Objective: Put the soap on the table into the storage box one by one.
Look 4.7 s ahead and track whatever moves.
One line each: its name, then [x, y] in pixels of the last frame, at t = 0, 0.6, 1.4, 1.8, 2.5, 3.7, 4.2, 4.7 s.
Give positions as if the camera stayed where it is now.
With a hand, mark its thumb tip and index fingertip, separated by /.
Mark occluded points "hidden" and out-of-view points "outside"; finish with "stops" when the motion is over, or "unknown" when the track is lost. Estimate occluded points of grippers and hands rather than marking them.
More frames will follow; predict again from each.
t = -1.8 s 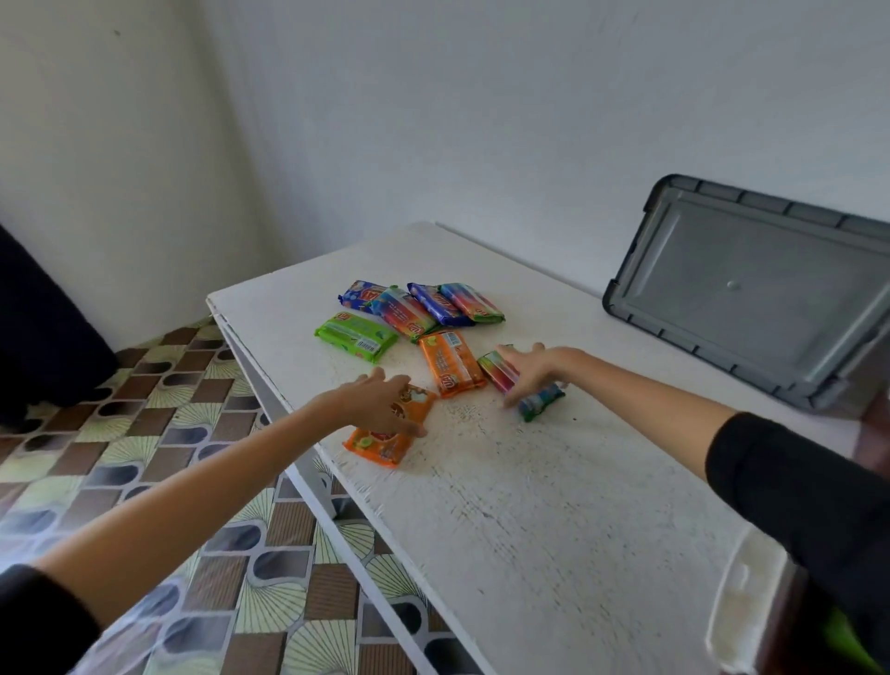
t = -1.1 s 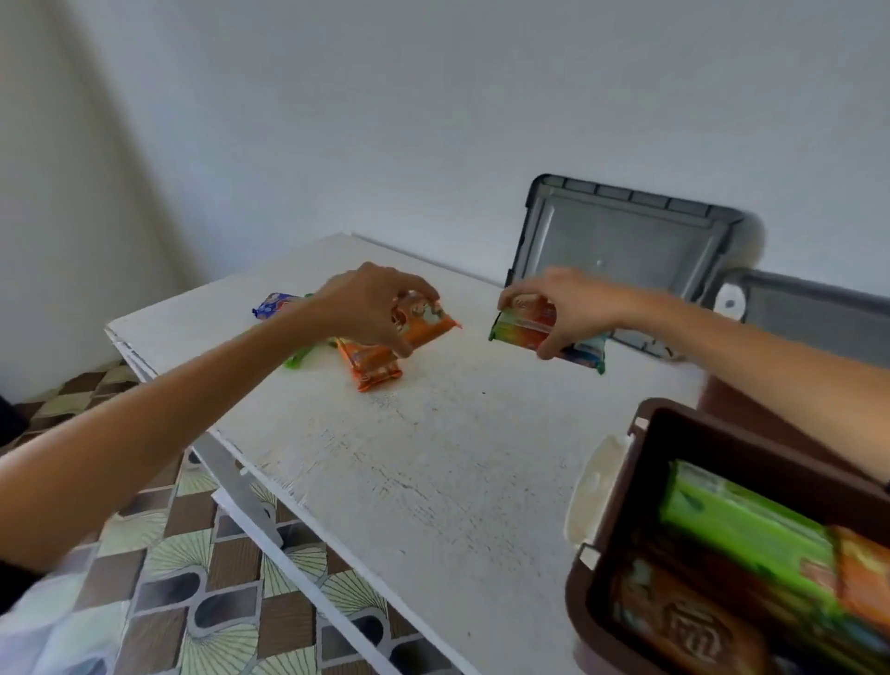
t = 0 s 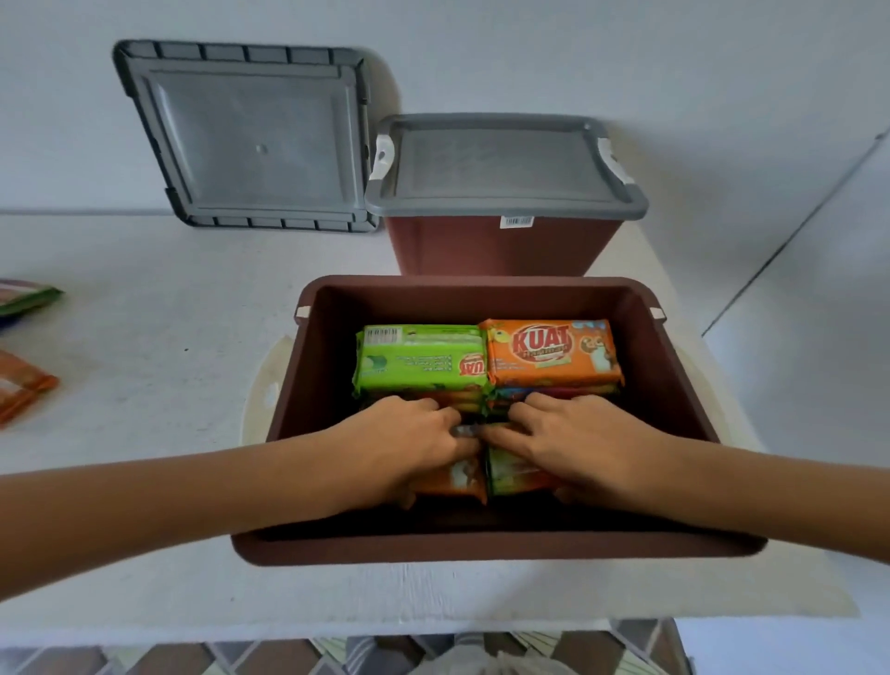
orange soap packet: [431, 469] [412, 461] hidden hidden hidden hidden hidden hidden
green soap packet: hidden hidden outside outside outside [437, 459] stops
orange soap packet: [17, 385] [17, 385] outside [34, 408] [83, 380] [551, 459] stops
left hand: [423, 489]/[491, 429] [438, 411]/[464, 388] outside outside outside [451, 491]/[502, 419] [468, 472]/[484, 409] [475, 476]/[479, 398]
right hand: [539, 478]/[464, 413] [462, 405]/[446, 378] outside [43, 427]/outside outside [529, 481]/[472, 405] [574, 545]/[514, 436] [496, 469]/[476, 413]

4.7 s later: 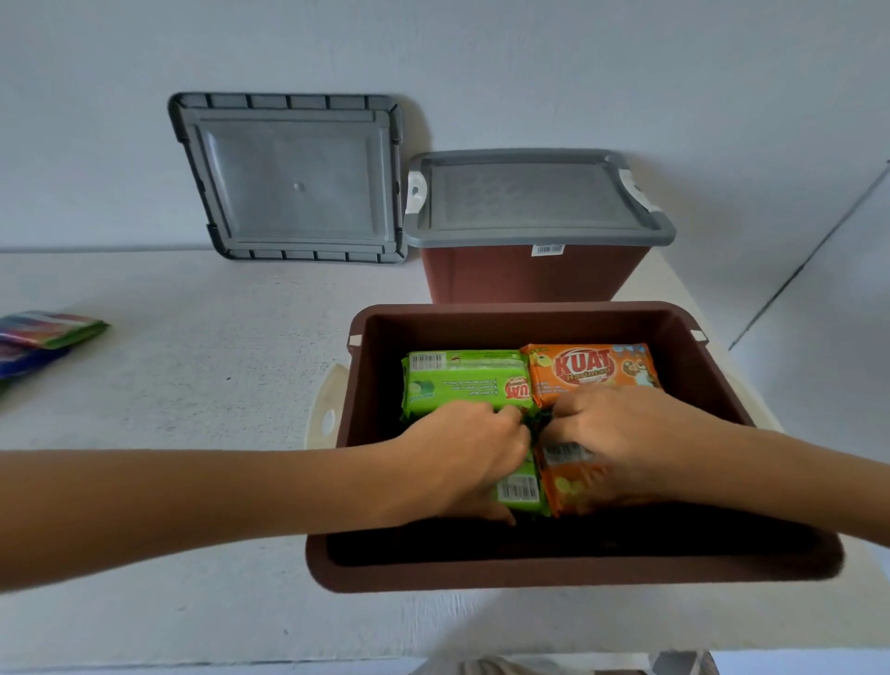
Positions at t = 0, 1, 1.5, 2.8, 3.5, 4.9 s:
green soap packet: [487, 477] [467, 474] [467, 474] [467, 474] [467, 474] hidden
orange soap packet: [594, 477] [584, 461] [584, 461] [584, 461] [584, 461] hidden
rainbow soap packet: outside outside outside [2, 304] [467, 425] [475, 465]
rainbow soap packet: [50, 328] [50, 328] [35, 332] [209, 267] [592, 424] [620, 471]
left hand: [527, 501]/[524, 422] [176, 303]/[182, 286] outside [13, 319]/[35, 255] [491, 464]/[511, 381] [439, 353]/[437, 331]
right hand: [548, 494]/[521, 437] [210, 317]/[182, 269] outside [147, 283]/[96, 236] [564, 476]/[501, 390] [472, 363]/[440, 305]

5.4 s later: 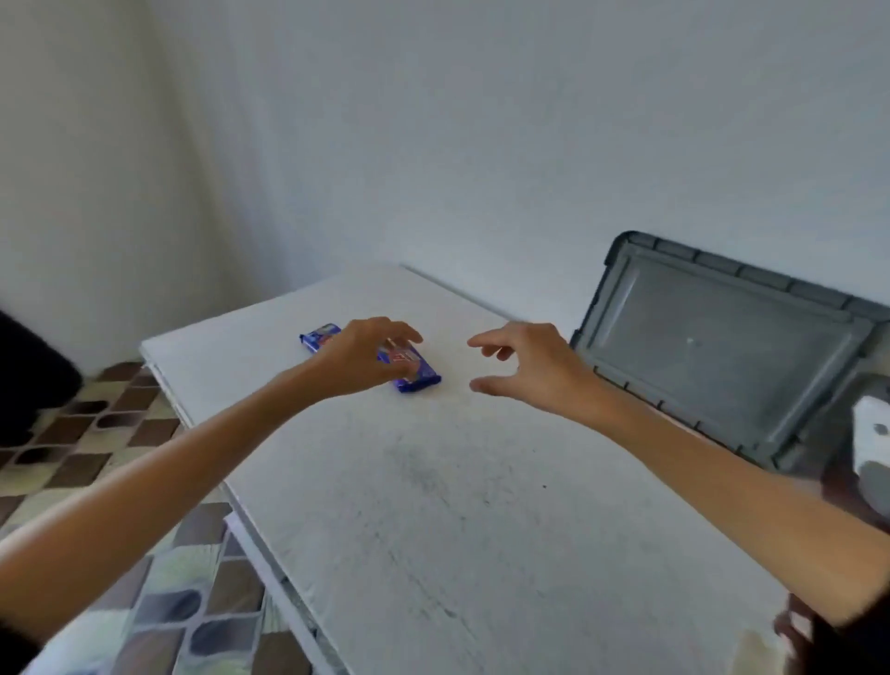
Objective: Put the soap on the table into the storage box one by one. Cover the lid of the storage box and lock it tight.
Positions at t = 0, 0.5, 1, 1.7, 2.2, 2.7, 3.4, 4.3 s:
blue soap packet: [323, 340] [346, 361] [338, 368] [524, 368] outside outside outside outside
blue soap packet: [409, 366] [404, 364] [415, 375] [643, 427] outside outside outside outside
left hand: [415, 367]/[420, 340] [353, 379]/[356, 336] [339, 373]/[341, 342] [555, 403]/[567, 349] outside outside outside [662, 329]/[651, 253]
right hand: [466, 386]/[466, 338] [397, 381]/[391, 347] [401, 386]/[401, 351] [625, 456]/[612, 379] outside outside outside [797, 376]/[869, 295]

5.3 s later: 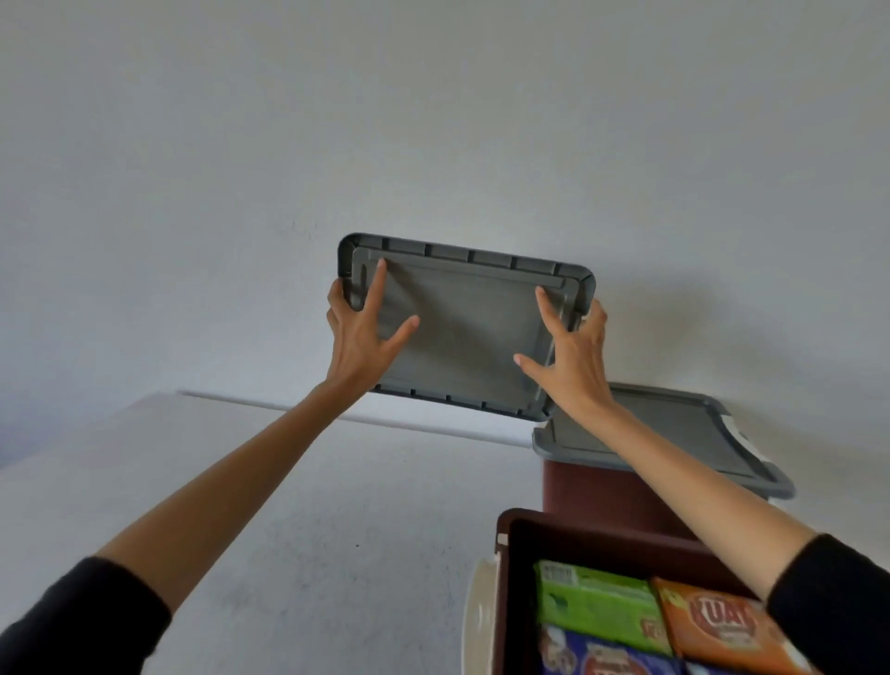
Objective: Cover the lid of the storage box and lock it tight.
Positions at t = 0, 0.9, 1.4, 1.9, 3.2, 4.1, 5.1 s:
gray plastic lid: [462, 328] [843, 516] outside outside [695, 651] [681, 659] [678, 648]
brown storage box: [654, 605] [654, 605] [654, 605] [654, 605] [654, 605] [654, 605] outside
left hand: [415, 313]/[378, 256] [735, 500]/[604, 349] outside/[537, 614] outside outside/[562, 554] outside/[573, 538] [608, 661]/[550, 571]
right hand: [514, 352]/[543, 284] outside outside outside outside outside/[798, 598] outside/[827, 648]

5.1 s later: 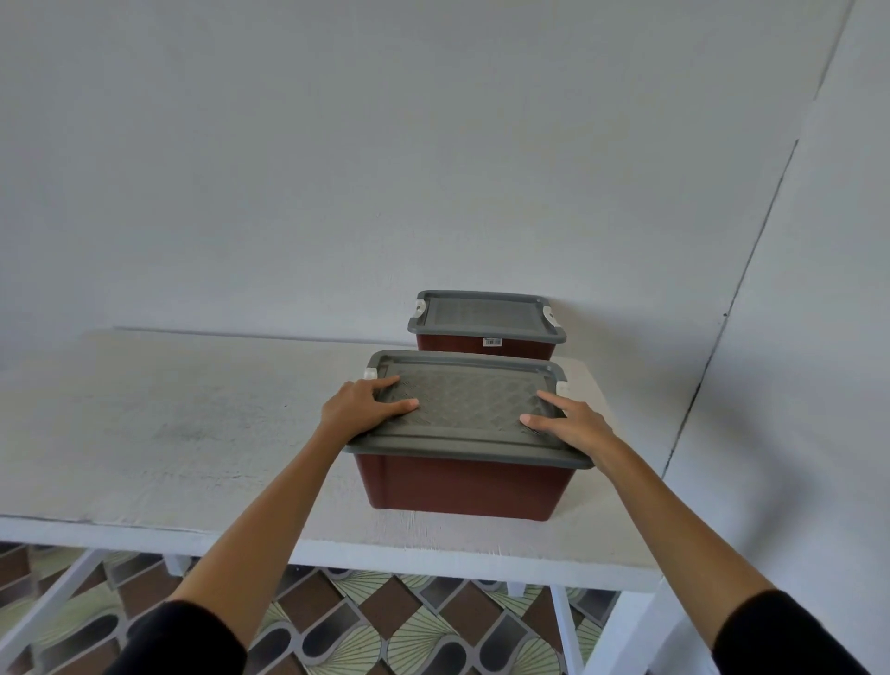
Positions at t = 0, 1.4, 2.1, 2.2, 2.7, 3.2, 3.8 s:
gray plastic lid: [466, 404] [284, 387] [266, 376] [268, 372] [289, 339] [312, 311] [323, 301]
brown storage box: [464, 470] [242, 445] [219, 434] [226, 427] [257, 380] [289, 343] [304, 330]
left hand: [417, 400]/[398, 375] [230, 378]/[228, 357] [248, 389]/[276, 378] [253, 383]/[278, 373] [279, 343]/[298, 342] [303, 314]/[314, 316] [317, 305]/[323, 306]
right hand: [518, 413]/[537, 390] [315, 391]/[356, 373] [278, 397]/[296, 374] [283, 390]/[302, 369] [299, 349]/[321, 333] [322, 321]/[339, 324] [336, 310]/[348, 312]

